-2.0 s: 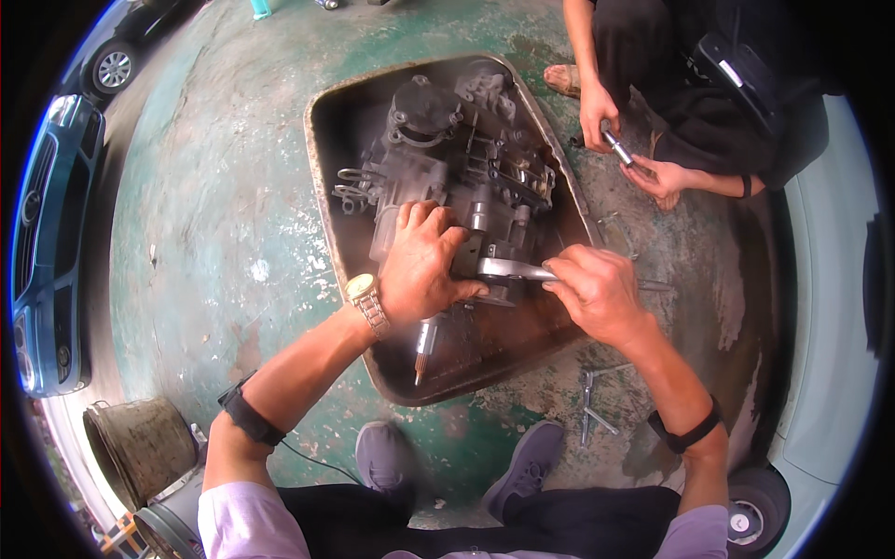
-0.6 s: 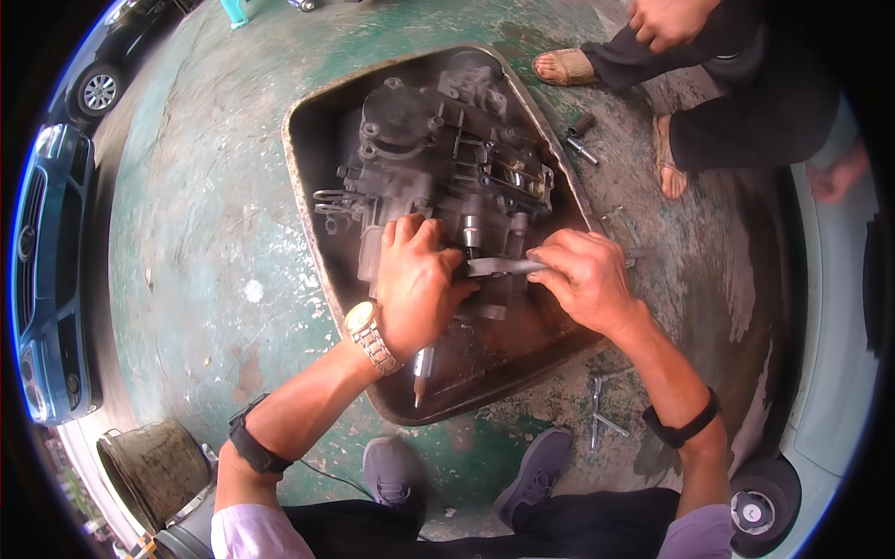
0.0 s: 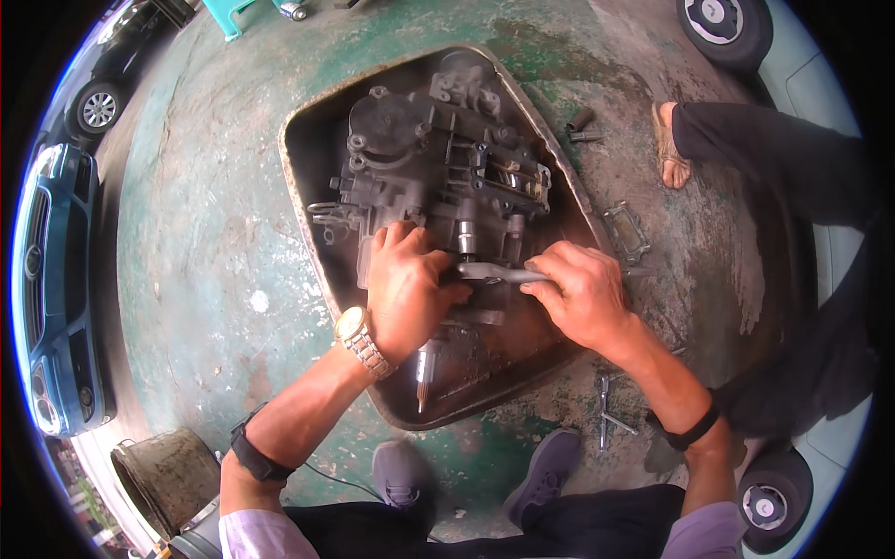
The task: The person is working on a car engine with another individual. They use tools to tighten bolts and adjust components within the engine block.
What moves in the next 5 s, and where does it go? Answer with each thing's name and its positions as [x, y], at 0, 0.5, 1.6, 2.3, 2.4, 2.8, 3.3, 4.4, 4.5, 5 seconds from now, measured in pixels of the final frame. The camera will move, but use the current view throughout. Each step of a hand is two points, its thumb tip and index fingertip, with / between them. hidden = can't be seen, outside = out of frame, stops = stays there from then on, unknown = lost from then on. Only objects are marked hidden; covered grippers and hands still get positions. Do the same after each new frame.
long steel ratchet wrench with socket: [534, 277] [528, 282] [521, 281] [531, 265] [536, 263] [538, 258] [527, 260] [536, 270] [535, 274] [542, 290]
left hand: [459, 293]/[450, 268] [457, 289]/[447, 264] [446, 284]/[431, 269] [453, 271]/[440, 245] [456, 270]/[445, 245] [459, 264]/[453, 241] [477, 274]/[453, 246] [469, 277]/[454, 249] [473, 282]/[454, 252] [483, 285]/[457, 256]
right hand: [529, 288]/[537, 271] [510, 294]/[520, 275] [505, 294]/[523, 281] [567, 259]/[580, 271] [575, 243]/[583, 262] [617, 237]/[597, 245] [625, 237]/[605, 237] [617, 244]/[609, 251] [616, 246]/[606, 254] [623, 264]/[607, 275]

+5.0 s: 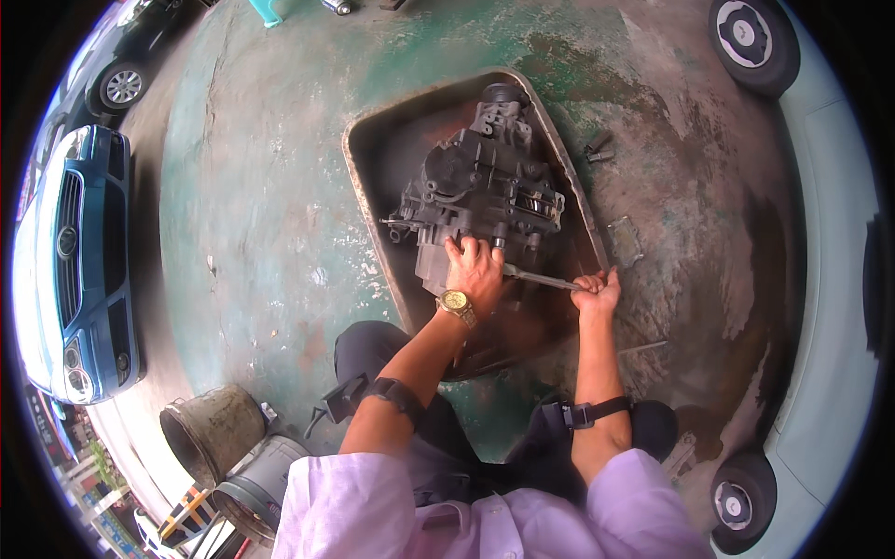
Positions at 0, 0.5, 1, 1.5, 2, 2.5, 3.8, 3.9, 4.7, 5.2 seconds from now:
long steel ratchet wrench with socket: [551, 281] [555, 292] [553, 291] [552, 293] [561, 284] [593, 314] [536, 277] stops
left hand: [507, 278]/[489, 255] [497, 277]/[490, 261] [502, 280]/[489, 261] [496, 278]/[487, 261] [508, 283]/[486, 260] [501, 271]/[479, 253] [494, 281]/[480, 266] stops
right hand: [618, 268]/[604, 276] [613, 269]/[607, 285] [609, 271]/[606, 288] [609, 276]/[607, 291] [634, 262]/[631, 275] [678, 277]/[666, 292] [612, 262]/[602, 267] [612, 262]/[602, 266] [609, 264]/[596, 266] [598, 273]/[586, 272]

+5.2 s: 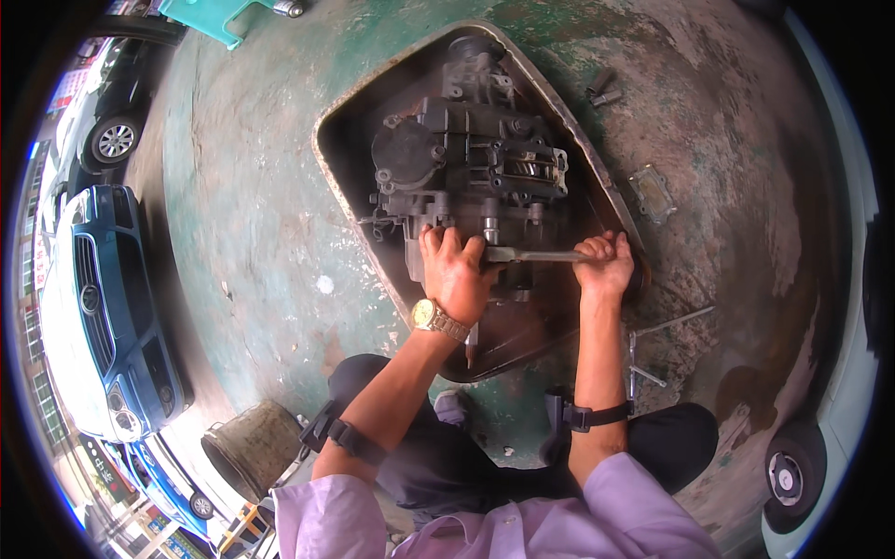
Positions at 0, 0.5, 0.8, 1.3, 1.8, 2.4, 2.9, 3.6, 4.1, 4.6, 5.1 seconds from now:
left hand: [494, 270]/[482, 252] [480, 268]/[469, 252] [477, 264]/[462, 246] [493, 266]/[468, 245] [502, 269]/[479, 245] [502, 271]/[481, 248] [505, 270]/[484, 247] [506, 272]/[483, 252] [509, 271]/[481, 250] [511, 268]/[483, 244] [513, 262]/[482, 242]
right hand: [626, 236]/[611, 237] [632, 225]/[621, 230] [626, 234]/[616, 242] [627, 224]/[616, 234] [633, 221]/[622, 240] [628, 232]/[627, 249] [628, 232]/[628, 251] [629, 236]/[629, 251] [627, 237]/[627, 252] [631, 235]/[632, 255] [648, 209]/[643, 247]

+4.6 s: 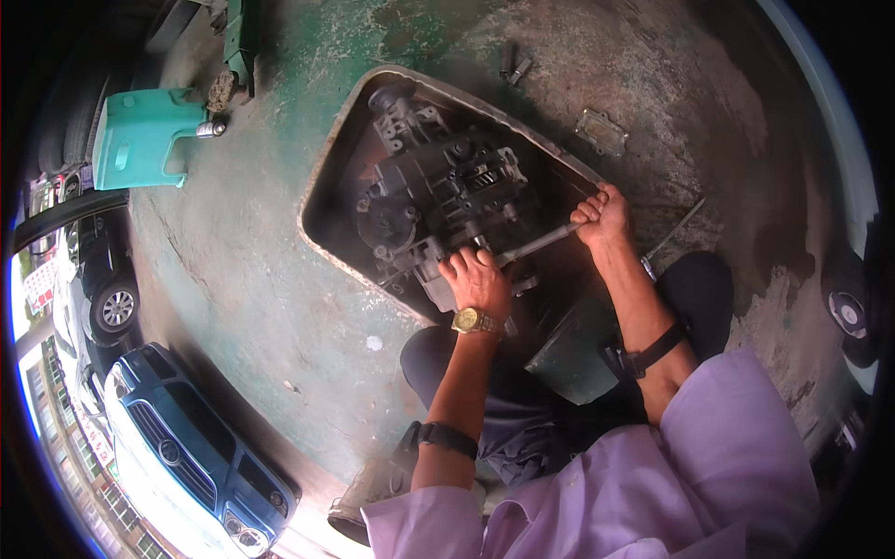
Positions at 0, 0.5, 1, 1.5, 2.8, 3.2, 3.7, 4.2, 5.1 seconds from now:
long steel ratchet wrench with socket: [544, 240] [544, 238] [491, 256] [446, 279] [536, 236] stops
left hand: [513, 262]/[482, 254] [513, 256]/[480, 253] [501, 255]/[474, 251] [488, 262]/[457, 255] [499, 269]/[479, 260] stops
right hand: [598, 182]/[606, 200] [594, 166]/[604, 200] [475, 205]/[477, 233] [351, 314]/[374, 309] [594, 185]/[584, 192] [580, 188]/[571, 190] [582, 190]/[578, 199] [578, 200]/[575, 208] [579, 197]/[577, 210]

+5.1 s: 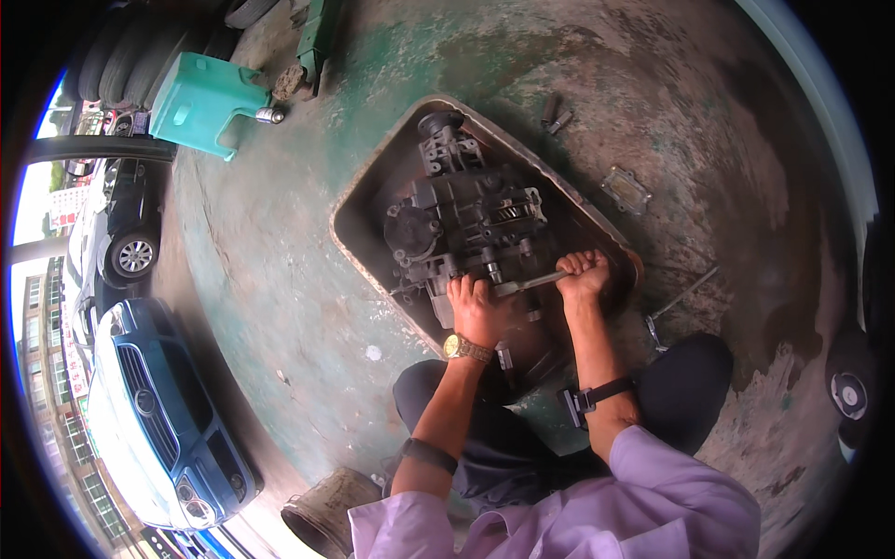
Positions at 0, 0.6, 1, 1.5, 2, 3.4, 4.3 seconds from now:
long steel ratchet wrench with socket: [550, 278] [554, 274] [557, 272] [546, 270] [557, 271] [551, 258] [533, 269]
left hand: [509, 298]/[489, 288] [511, 302]/[493, 289] [509, 301]/[491, 288] [513, 299]/[495, 289] [513, 298]/[497, 286] [522, 287]/[509, 276] [522, 294]/[503, 284]
right hand: [596, 249]/[591, 261] [606, 234]/[600, 251] [609, 226]/[605, 251] [581, 222]/[578, 250] [599, 239]/[596, 246] [582, 207]/[581, 233] [574, 205]/[559, 234]

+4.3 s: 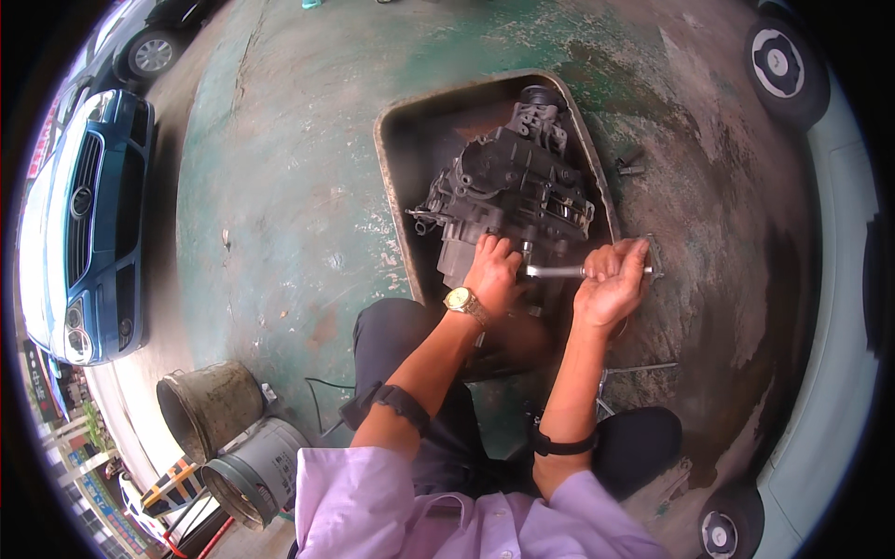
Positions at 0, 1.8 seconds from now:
long steel ratchet wrench with socket: [580, 271] [559, 293]
right hand: [648, 243]/[620, 256] [605, 288]/[602, 294]

